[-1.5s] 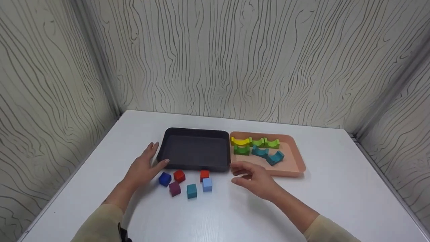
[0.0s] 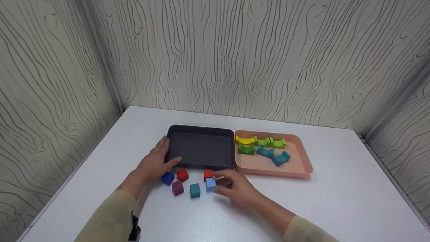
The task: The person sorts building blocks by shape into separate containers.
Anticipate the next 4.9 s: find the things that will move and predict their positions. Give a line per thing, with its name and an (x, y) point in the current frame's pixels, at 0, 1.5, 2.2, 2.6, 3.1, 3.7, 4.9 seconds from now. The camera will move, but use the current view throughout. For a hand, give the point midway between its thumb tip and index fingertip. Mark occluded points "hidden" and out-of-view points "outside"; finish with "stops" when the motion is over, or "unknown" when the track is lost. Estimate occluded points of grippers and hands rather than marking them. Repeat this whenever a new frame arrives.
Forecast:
light blue cube: (211, 184) (215, 179) (203, 132) (196, 133) (191, 138) (189, 139) (185, 138)
right hand: (218, 187) (220, 182) (210, 137) (203, 138) (197, 142) (195, 142) (194, 141)

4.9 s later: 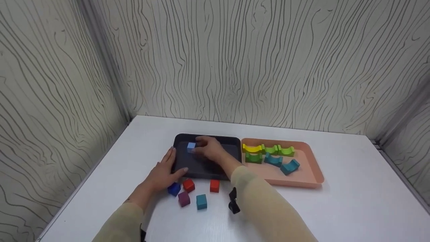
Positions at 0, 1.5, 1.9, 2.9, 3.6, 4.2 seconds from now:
right hand: (200, 150) (227, 186) (224, 191) (217, 193) stops

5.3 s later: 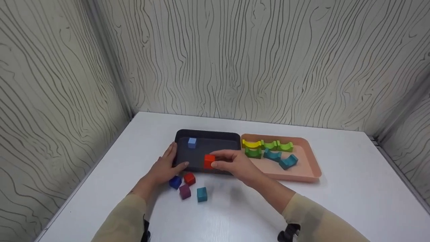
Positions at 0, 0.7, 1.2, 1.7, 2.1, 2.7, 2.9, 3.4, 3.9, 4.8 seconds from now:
red cube: (210, 161) (203, 143) (202, 138) (203, 139) (202, 142) stops
right hand: (216, 165) (209, 147) (209, 142) (209, 144) (209, 145) (208, 146) (208, 146) (208, 147) (209, 146) (212, 140)

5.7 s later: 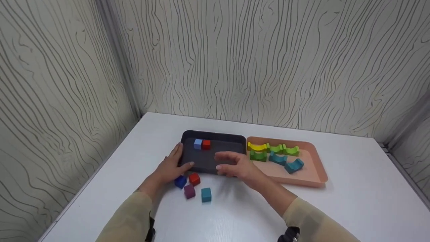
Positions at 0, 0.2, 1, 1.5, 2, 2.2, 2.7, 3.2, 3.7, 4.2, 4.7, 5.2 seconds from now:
teal cube: (206, 195) (206, 195) (206, 195) (206, 195) (206, 195) (206, 195) (206, 195) (206, 195) (208, 190) (208, 182) (213, 161) (218, 146)
right hand: (221, 166) (220, 174) (214, 193) (213, 196) (212, 199) (212, 199) (212, 198) (212, 198) (214, 194) (215, 185) (218, 165) (225, 150)

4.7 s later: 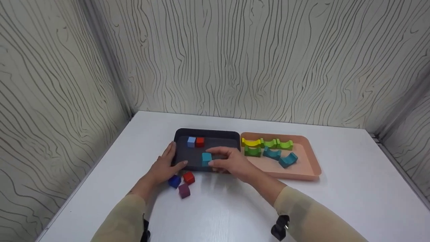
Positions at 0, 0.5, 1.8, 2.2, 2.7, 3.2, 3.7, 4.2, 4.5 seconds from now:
teal cube: (207, 159) (212, 143) (215, 136) (213, 139) stops
right hand: (213, 163) (219, 147) (221, 140) (219, 143) (219, 145) (219, 145) (219, 145) (219, 142) (220, 140)

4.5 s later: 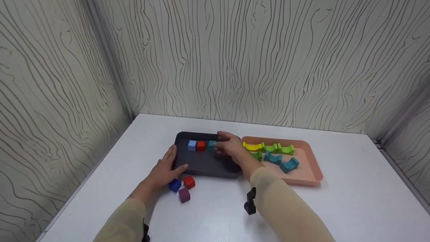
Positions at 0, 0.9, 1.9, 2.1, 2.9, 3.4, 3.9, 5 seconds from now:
right hand: (221, 144) (222, 144) (210, 171) (207, 177) (197, 192) (192, 195) stops

